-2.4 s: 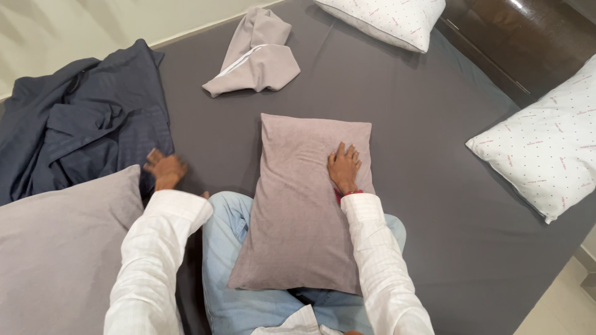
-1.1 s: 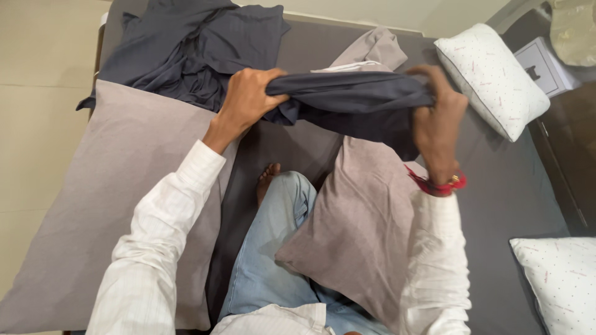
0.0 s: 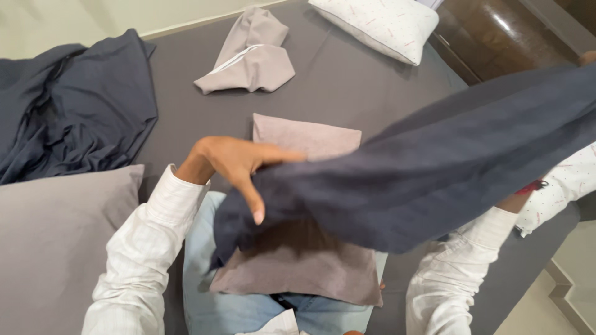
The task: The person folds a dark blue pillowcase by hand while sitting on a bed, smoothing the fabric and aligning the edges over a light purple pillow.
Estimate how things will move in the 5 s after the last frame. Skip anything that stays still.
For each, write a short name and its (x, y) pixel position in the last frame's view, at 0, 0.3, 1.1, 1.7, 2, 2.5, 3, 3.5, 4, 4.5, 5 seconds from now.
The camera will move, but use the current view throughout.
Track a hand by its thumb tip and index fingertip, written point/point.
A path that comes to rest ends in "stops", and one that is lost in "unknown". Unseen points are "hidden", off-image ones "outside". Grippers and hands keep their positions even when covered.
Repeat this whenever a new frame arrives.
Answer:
dark blue pillowcase with logo: (410, 177) (384, 99) (348, 109) (348, 109) (348, 109) (349, 114) (348, 109) (347, 104) (353, 46) (318, 100) (321, 97)
light purple pillow: (300, 237) (300, 237) (302, 223) (297, 240) (298, 246) (301, 236) (301, 236) (301, 236) (301, 236) (301, 236) (293, 249)
left hand: (263, 219)/(308, 183) (298, 101)/(304, 72) (300, 165)/(272, 140) (296, 183)/(270, 171) (288, 188)/(262, 180) (298, 152)/(295, 144) (349, 159)/(350, 150) (273, 98)/(272, 95) (254, 23)/outside (258, 151)/(227, 138) (281, 178)/(237, 168)
right hand: (580, 45)/(544, 26) (510, 32)/(494, 27) (341, 167)/(362, 157) (342, 196)/(384, 199) (344, 197)/(364, 193) (362, 184)/(366, 176) (362, 150)/(368, 146) (400, 144)/(399, 138) (448, 78)/(456, 57) (351, 169)/(361, 172) (334, 191)/(344, 210)

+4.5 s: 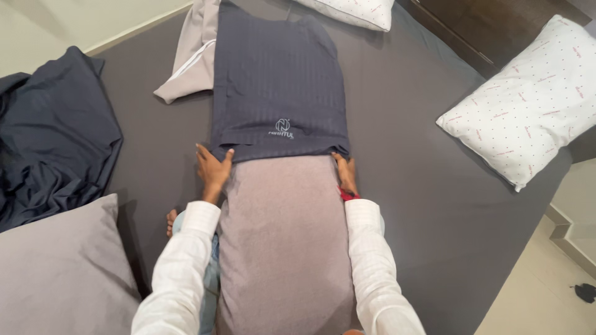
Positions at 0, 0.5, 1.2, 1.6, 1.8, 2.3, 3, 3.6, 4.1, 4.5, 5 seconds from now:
dark blue pillowcase with logo: (279, 88) (277, 93) (277, 93) (279, 90) (279, 88) (284, 82) (277, 83) (282, 76) (286, 82) (285, 83) (281, 96)
light purple pillow: (284, 242) (283, 253) (293, 236) (288, 244) (285, 240) (284, 235) (276, 232) (276, 226) (284, 225) (281, 225) (280, 232)
left hand: (232, 151)/(195, 144) (258, 180)/(211, 176) (238, 139)/(233, 129) (226, 157)/(229, 142) (227, 152)/(234, 141) (241, 128)/(238, 124) (244, 117)/(242, 113) (282, 102)/(283, 95) (289, 104)/(295, 99) (324, 103)/(334, 92) (319, 136)/(320, 135)
right hand: (333, 151)/(344, 151) (315, 184)/(330, 198) (332, 180)/(362, 154) (326, 193)/(351, 180) (327, 191)/(353, 180) (324, 185)/(350, 178) (303, 175)/(333, 159) (299, 176)/(333, 151) (296, 180)/(329, 151) (285, 180)/(307, 141) (289, 174)/(314, 146)

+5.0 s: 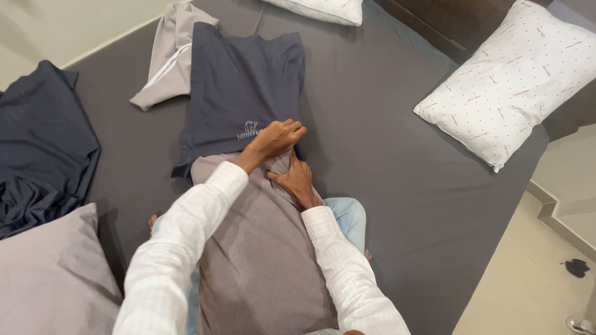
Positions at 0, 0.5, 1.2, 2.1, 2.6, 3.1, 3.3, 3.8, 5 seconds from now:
light purple pillow: (264, 234) (260, 237) (257, 240) (269, 235) (270, 236) (270, 233) (275, 228) (274, 233) (267, 232)
left hand: (294, 135)/(295, 134) (240, 142)/(246, 133) (194, 175)/(186, 164) (199, 169)/(194, 154) (222, 189)/(213, 175) (203, 177)/(198, 165) (208, 184)/(208, 179) (216, 189)/(207, 174) (256, 159)/(254, 153)
right hand: (269, 175)/(291, 145) (280, 173)/(310, 148) (281, 168)/(306, 147) (221, 194)/(207, 165) (228, 191)/(222, 159) (224, 191)/(209, 170) (218, 186)/(218, 170) (228, 191)/(228, 173) (311, 144)/(316, 134)

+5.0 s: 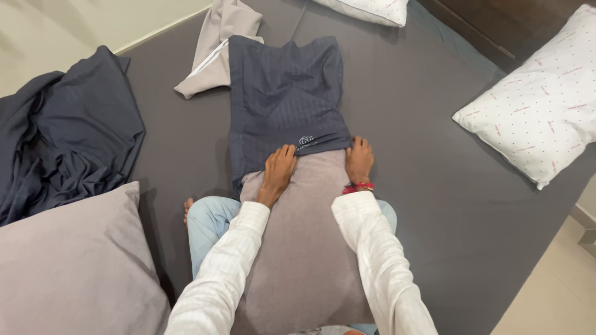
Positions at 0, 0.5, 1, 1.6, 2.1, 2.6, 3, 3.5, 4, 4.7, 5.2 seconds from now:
dark blue pillowcase with logo: (287, 100) (288, 98) (295, 100) (297, 106) (299, 108) (296, 109) (293, 112) (290, 113) (292, 114) (295, 117) (291, 118)
left hand: (296, 158)/(294, 152) (293, 155)/(291, 155) (290, 153)/(288, 147) (285, 162)/(284, 154) (283, 163)/(285, 153) (256, 167)/(257, 151) (250, 185)/(247, 175) (298, 160)/(305, 148) (348, 149)/(348, 145) (334, 173)/(331, 160) (293, 169)/(290, 154)
right hand: (348, 149)/(354, 140) (342, 148)/(338, 142) (363, 146)/(362, 138) (357, 157)/(361, 159) (359, 158)/(358, 153) (353, 157)/(353, 153) (354, 167)/(351, 158) (357, 162)/(358, 162) (331, 168)/(338, 159) (339, 180)/(347, 181) (305, 168)/(305, 157)

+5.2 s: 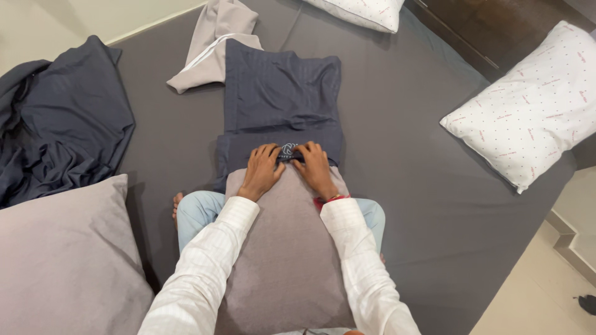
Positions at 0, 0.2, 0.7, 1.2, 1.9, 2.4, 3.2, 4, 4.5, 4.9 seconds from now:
dark blue pillowcase with logo: (281, 112) (280, 109) (281, 106) (284, 108) (277, 89) (277, 101) (276, 110) (269, 110) (268, 106) (267, 103)
light purple pillow: (284, 231) (284, 231) (284, 231) (284, 231) (273, 198) (267, 199) (267, 207) (259, 206) (267, 202) (267, 202)
left hand: (282, 163)/(279, 148) (267, 161)/(268, 146) (247, 166)/(251, 150) (243, 169)/(246, 156) (239, 147)/(223, 110) (226, 153)/(211, 134) (228, 156)/(227, 145) (233, 164)/(225, 156) (235, 167)/(230, 166) (258, 155)/(262, 144)
right hand: (294, 162)/(294, 151) (294, 156)/(293, 154) (297, 159)/(295, 157) (294, 159)/(292, 155) (311, 115)/(309, 110) (293, 153)/(291, 147) (232, 183)/(230, 167) (247, 181)/(237, 165) (262, 156)/(260, 151) (267, 155)/(263, 149)

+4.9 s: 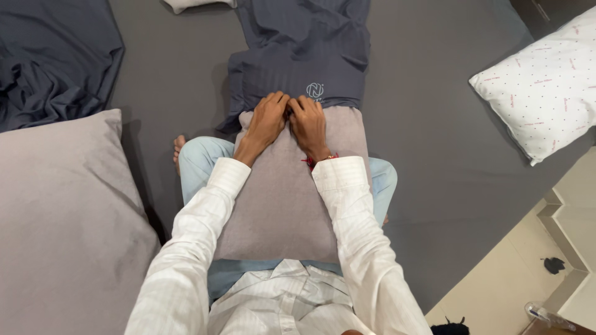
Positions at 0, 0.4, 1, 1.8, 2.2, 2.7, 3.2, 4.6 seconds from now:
dark blue pillowcase with logo: (301, 48) (304, 50) (311, 47) (314, 48) (311, 45) (320, 48) (316, 49) (311, 48)
light purple pillow: (287, 163) (287, 163) (287, 163) (287, 163) (308, 165) (316, 173) (299, 166) (292, 164)
left hand: (282, 110)/(288, 98) (281, 112)/(285, 108) (287, 116)/(284, 109) (302, 119)/(302, 106) (358, 107)/(358, 98) (365, 134)/(366, 125) (292, 111)/(297, 100) (268, 103)/(258, 92)
right hand: (294, 111)/(290, 104) (358, 115)/(357, 102) (362, 117)/(367, 101) (368, 124)/(361, 130) (353, 129)/(353, 116) (351, 129)/(354, 123) (358, 125)/(370, 114) (317, 111)/(319, 108)

